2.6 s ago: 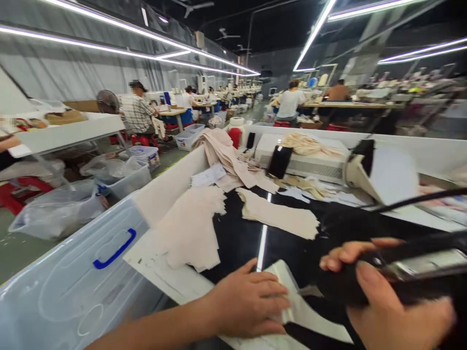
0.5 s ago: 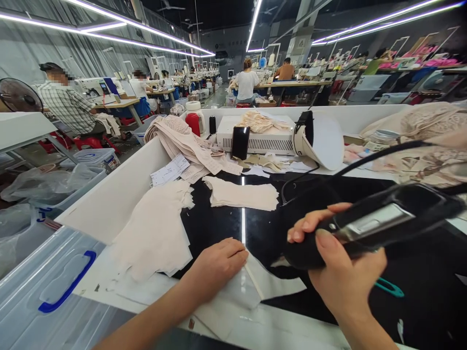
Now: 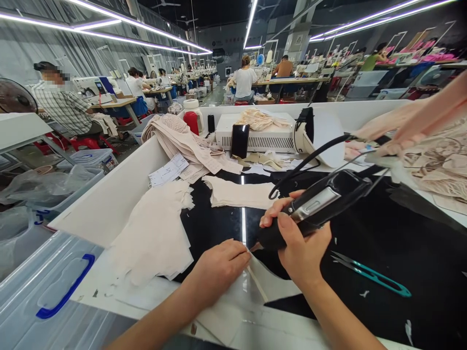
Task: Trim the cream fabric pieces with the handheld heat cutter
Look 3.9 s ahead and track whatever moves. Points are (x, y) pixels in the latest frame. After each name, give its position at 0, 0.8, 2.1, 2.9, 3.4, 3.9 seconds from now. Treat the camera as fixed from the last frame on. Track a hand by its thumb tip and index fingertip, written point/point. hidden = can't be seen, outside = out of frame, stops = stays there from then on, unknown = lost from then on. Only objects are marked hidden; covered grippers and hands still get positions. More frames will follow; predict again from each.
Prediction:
black handheld heat cutter: (314, 208) (326, 214) (326, 219) (340, 234) (407, 248) (423, 262)
cream fabric piece with seam: (247, 290) (249, 289) (247, 291) (251, 288) (256, 283) (246, 274)
left hand: (248, 259)/(251, 261) (245, 260)/(249, 261) (251, 274)/(255, 273) (248, 278)/(257, 275) (263, 281)/(267, 279) (264, 287)/(273, 287)
right hand: (271, 209)/(291, 199) (281, 214)/(299, 204) (279, 220)/(302, 210) (288, 228)/(308, 217) (340, 240)/(354, 226) (348, 251)/(361, 234)

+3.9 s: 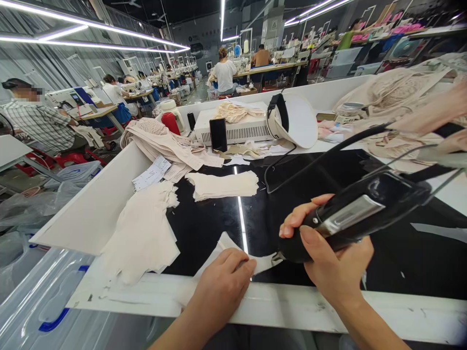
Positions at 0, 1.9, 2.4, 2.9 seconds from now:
cream fabric piece with seam: (232, 259) hidden hidden (224, 231)
left hand: (248, 267)/(257, 265) (255, 250)/(252, 252) (261, 232)/(258, 228) (212, 216)/(215, 205)

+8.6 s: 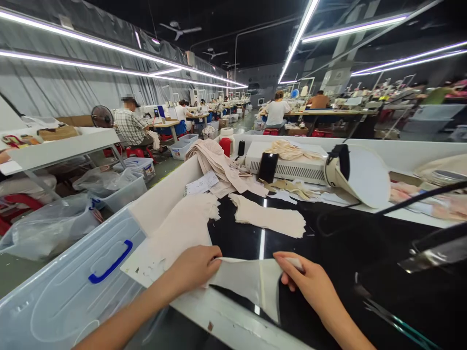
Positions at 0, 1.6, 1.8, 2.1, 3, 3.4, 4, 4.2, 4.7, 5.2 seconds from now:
black handheld heat cutter: (441, 253) (441, 253) (441, 253) (445, 246) (434, 311) (425, 306) (422, 305) (420, 305) (415, 304) (413, 305)
cream fabric piece with seam: (252, 280) (249, 266) (256, 271) (261, 276) stops
left hand: (216, 260)/(219, 271) (262, 287)/(267, 281) (266, 296)/(273, 288) (287, 322)/(288, 306) (302, 326)/(299, 327) (303, 325)/(302, 326) (295, 311)/(297, 317) (293, 309)/(299, 324) (293, 325)/(299, 326) (294, 323)/(295, 323)

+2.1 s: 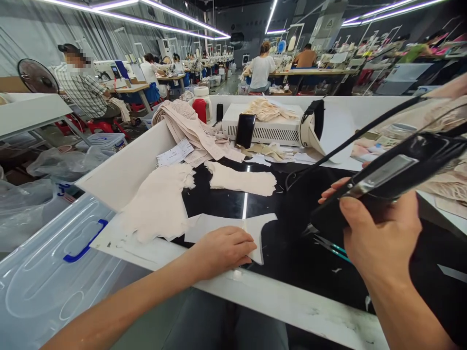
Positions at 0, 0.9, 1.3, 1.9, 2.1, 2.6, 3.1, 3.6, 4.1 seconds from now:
black handheld heat cutter: (379, 182) (357, 235) (352, 232) (349, 231) (348, 231) (344, 232) (343, 233) (347, 231) (341, 228)
left hand: (253, 261)/(254, 250) (264, 262)/(262, 263) (264, 261)/(265, 261) (260, 252)/(262, 256) (259, 252)/(263, 260) (257, 262)/(262, 262) stops
right hand: (328, 195)/(354, 183) (304, 235)/(326, 212) (298, 234)/(321, 212) (297, 231)/(321, 212) (297, 231)/(322, 212) (296, 231)/(321, 212) (298, 231)/(323, 212) (301, 229)/(327, 210) (297, 227)/(324, 208)

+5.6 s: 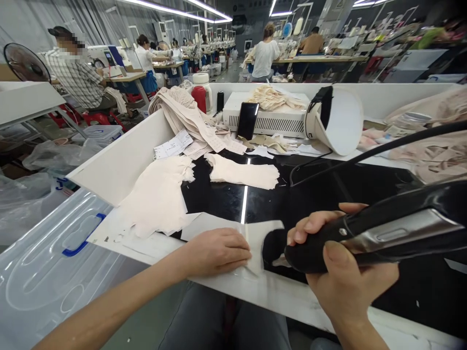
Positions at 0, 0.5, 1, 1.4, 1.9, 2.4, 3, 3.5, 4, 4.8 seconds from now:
black handheld heat cutter: (383, 233) (391, 191) (371, 196) (373, 195) (387, 204) (393, 209) (392, 200) (376, 197) (390, 201) (383, 214)
cream fabric piece with seam: (237, 233) (226, 242) (224, 240) (224, 240) (224, 240) stops
left hand: (250, 263)/(252, 261) (268, 248)/(272, 246) (268, 247)/(270, 243) (269, 247)/(274, 242) (270, 246)/(274, 242) (264, 247)/(264, 246) (260, 247)/(263, 249) stops
right hand: (319, 230)/(341, 209) (334, 190)/(352, 185) (316, 195)/(341, 191) (317, 196)/(342, 196) (324, 202)/(353, 190) (327, 207)/(358, 194) (333, 198)/(356, 187) (321, 197)/(345, 187) (333, 199)/(356, 188) (323, 208)/(343, 197)

